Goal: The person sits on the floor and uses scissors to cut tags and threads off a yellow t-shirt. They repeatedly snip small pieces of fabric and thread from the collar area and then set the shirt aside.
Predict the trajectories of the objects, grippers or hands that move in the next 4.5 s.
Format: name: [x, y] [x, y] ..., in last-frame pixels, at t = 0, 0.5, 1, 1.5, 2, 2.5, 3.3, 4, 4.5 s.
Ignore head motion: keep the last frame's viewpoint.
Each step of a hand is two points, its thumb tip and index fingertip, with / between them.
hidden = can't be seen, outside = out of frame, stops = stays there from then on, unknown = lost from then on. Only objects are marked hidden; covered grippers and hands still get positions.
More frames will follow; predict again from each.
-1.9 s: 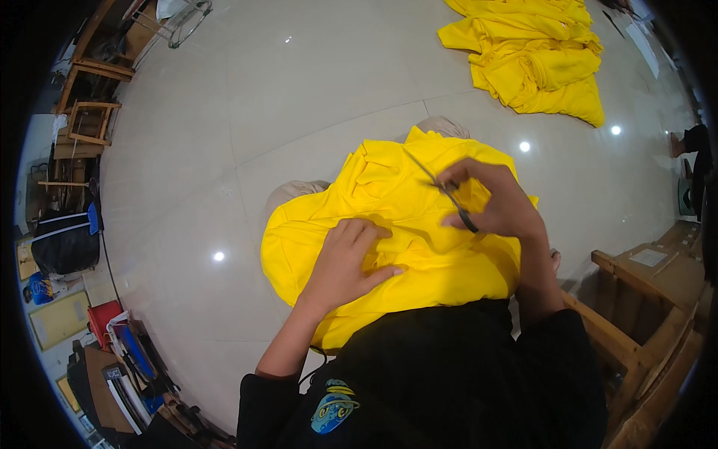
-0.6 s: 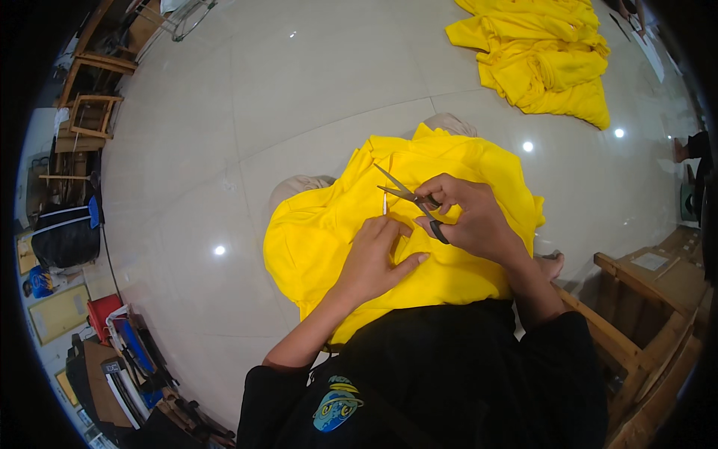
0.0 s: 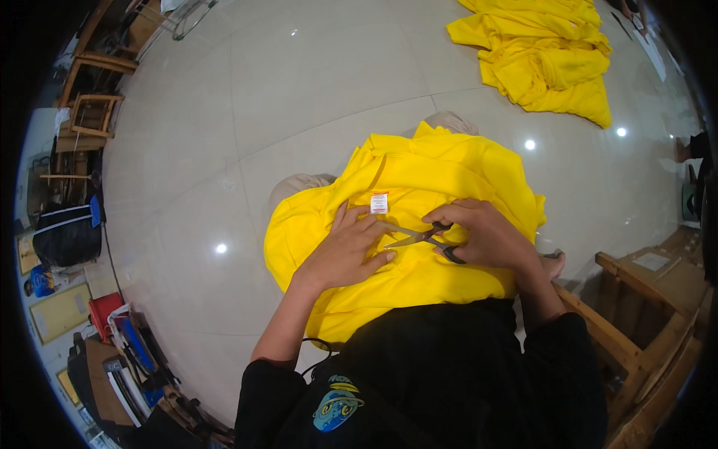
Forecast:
black-handled scissors: [424, 237] [415, 272] [452, 275] [445, 266] [456, 250] [464, 233] [462, 249] [471, 246] [471, 245]
left hand: [390, 255]/[390, 235] [408, 301]/[403, 283] [411, 302]/[407, 279] [426, 285]/[420, 276] [404, 256]/[400, 257] [416, 275]/[415, 258] [399, 255]/[396, 253] [405, 267]/[409, 267] [397, 258]/[404, 261]
right hand: [443, 252]/[429, 221] [444, 271]/[417, 247] [453, 290]/[447, 260] [447, 288]/[444, 256] [447, 282]/[449, 249] [458, 265]/[459, 228] [489, 268]/[481, 246] [493, 267]/[488, 241] [497, 263]/[488, 240]

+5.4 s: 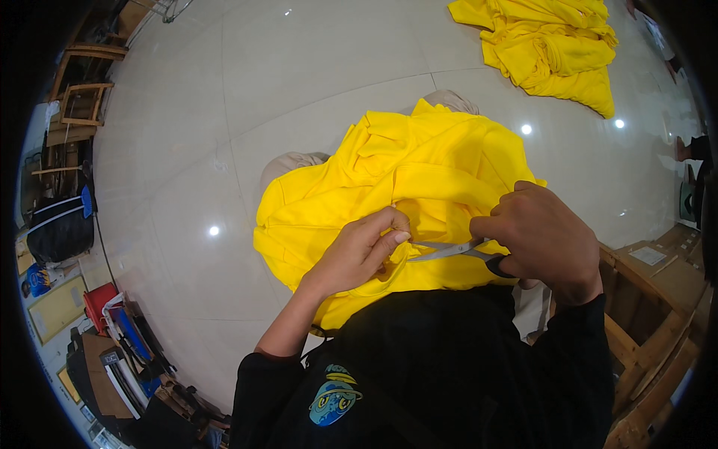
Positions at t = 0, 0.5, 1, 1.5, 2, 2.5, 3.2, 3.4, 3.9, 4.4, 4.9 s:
black-handled scissors: [462, 248] [457, 247] [443, 245] [431, 257] [437, 248] [434, 246] [437, 247] [438, 247] [449, 242] [439, 238] [431, 238]
left hand: [405, 235]/[404, 236] [404, 239]/[407, 239] [413, 230]/[409, 234] [405, 233]/[401, 240] [402, 228]/[408, 235] [403, 222]/[402, 231] [402, 221]/[403, 231] [401, 222]/[401, 232] [392, 214]/[392, 221] [393, 224]/[389, 222] [395, 225]/[391, 223]
right hand: [501, 254]/[488, 238] [496, 252]/[481, 236] [483, 245]/[470, 235] [467, 261]/[452, 246] [467, 254]/[458, 241] [466, 250]/[460, 241] [474, 252]/[465, 243] [474, 253]/[466, 245] [484, 255]/[475, 236] [475, 248]/[464, 231] [466, 248]/[456, 230]

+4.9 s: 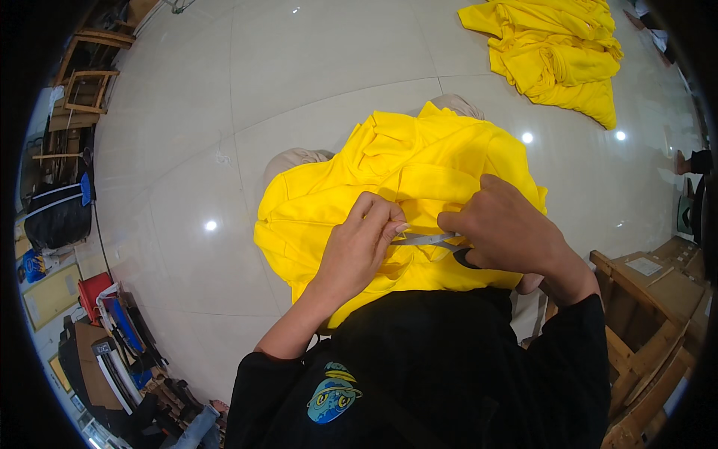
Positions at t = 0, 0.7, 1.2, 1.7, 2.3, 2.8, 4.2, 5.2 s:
black-handled scissors: [433, 239] [434, 240] [434, 242] [435, 245] [438, 243] [442, 246] [412, 254] [451, 248]
left hand: [398, 224]/[394, 222] [401, 230]/[397, 226] [400, 231]/[396, 230] [401, 231]/[397, 229] [398, 230]/[396, 228] [368, 207]/[369, 212] [391, 273]/[390, 261] [389, 262]/[387, 259]
right hand: [467, 250]/[458, 232] [466, 250]/[460, 230] [468, 251]/[460, 233] [470, 250]/[462, 235] [474, 254]/[466, 236] [477, 251]/[468, 236] [426, 273]/[419, 247] [483, 252]/[472, 240]

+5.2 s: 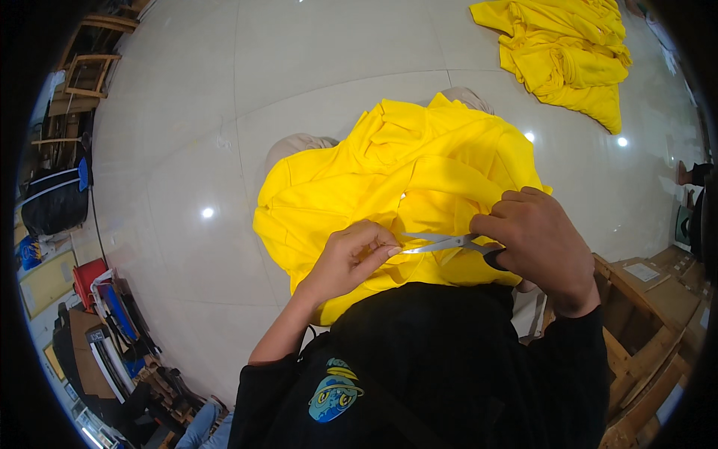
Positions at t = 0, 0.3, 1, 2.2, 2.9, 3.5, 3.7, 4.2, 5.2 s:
black-handled scissors: [458, 241] [459, 238] [444, 236] [437, 235] [434, 235] [439, 235] [436, 236] [442, 222] [421, 240]
left hand: [393, 253]/[391, 250] [394, 248]/[391, 246] [395, 245]/[389, 244] [398, 245]/[396, 244] [398, 245]/[396, 244] [395, 242]/[392, 241] [395, 240]/[391, 240] [331, 197]/[333, 202] [403, 274]/[398, 251]
right hand: [490, 247]/[479, 234] [488, 232]/[485, 229] [476, 228]/[483, 229] [462, 222]/[460, 223] [457, 220]/[455, 224] [466, 219]/[457, 223] [458, 221]/[455, 224] [474, 218]/[466, 210] [419, 265]/[417, 238]

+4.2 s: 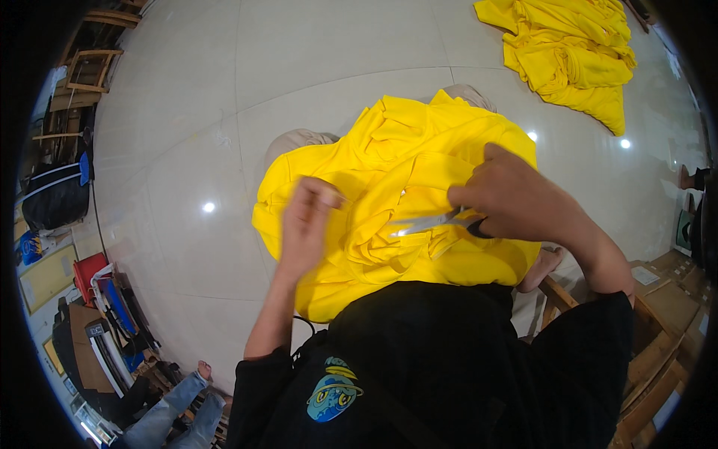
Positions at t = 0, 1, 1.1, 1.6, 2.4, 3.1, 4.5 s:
black-handled scissors: [442, 220] [421, 238] [424, 236] [427, 226] [437, 243] [426, 262] [442, 230]
left hand: [330, 194]/[332, 198] [402, 273]/[397, 249] [401, 268]/[397, 247] [390, 248]/[390, 245] [395, 256]/[391, 259] [402, 275]/[407, 263] [380, 235]/[376, 233]
right hand: [475, 217]/[466, 209] [418, 264]/[416, 236] [417, 261]/[419, 234] [417, 253]/[423, 227] [428, 270]/[426, 244] [432, 280]/[426, 256] [475, 236]/[468, 225]

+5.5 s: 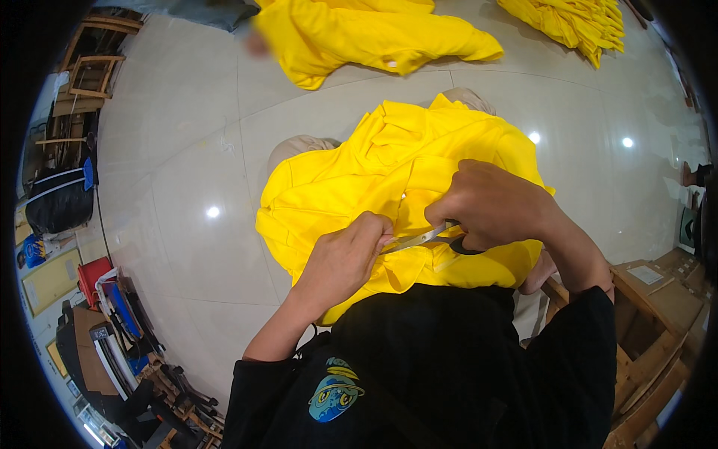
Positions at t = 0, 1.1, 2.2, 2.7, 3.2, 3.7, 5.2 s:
black-handled scissors: [431, 235] [464, 202] [499, 140] [458, 157] [478, 150] [523, 261] [521, 296]
yellow t-shirt: [403, 208] [402, 205] [402, 205] [407, 204] [407, 204] [407, 208] [398, 233]
left hand: [387, 240]/[380, 235] [276, 167]/[277, 172] [388, 221]/[381, 208] [363, 210]/[363, 185] [327, 181]/[334, 171] [335, 290]/[344, 287] [309, 276]/[302, 266]
right hand: [465, 236]/[457, 229] [494, 214]/[484, 199] [482, 169]/[493, 138] [461, 186]/[469, 159] [465, 172]/[477, 149] [503, 280]/[504, 253] [508, 301]/[502, 282]

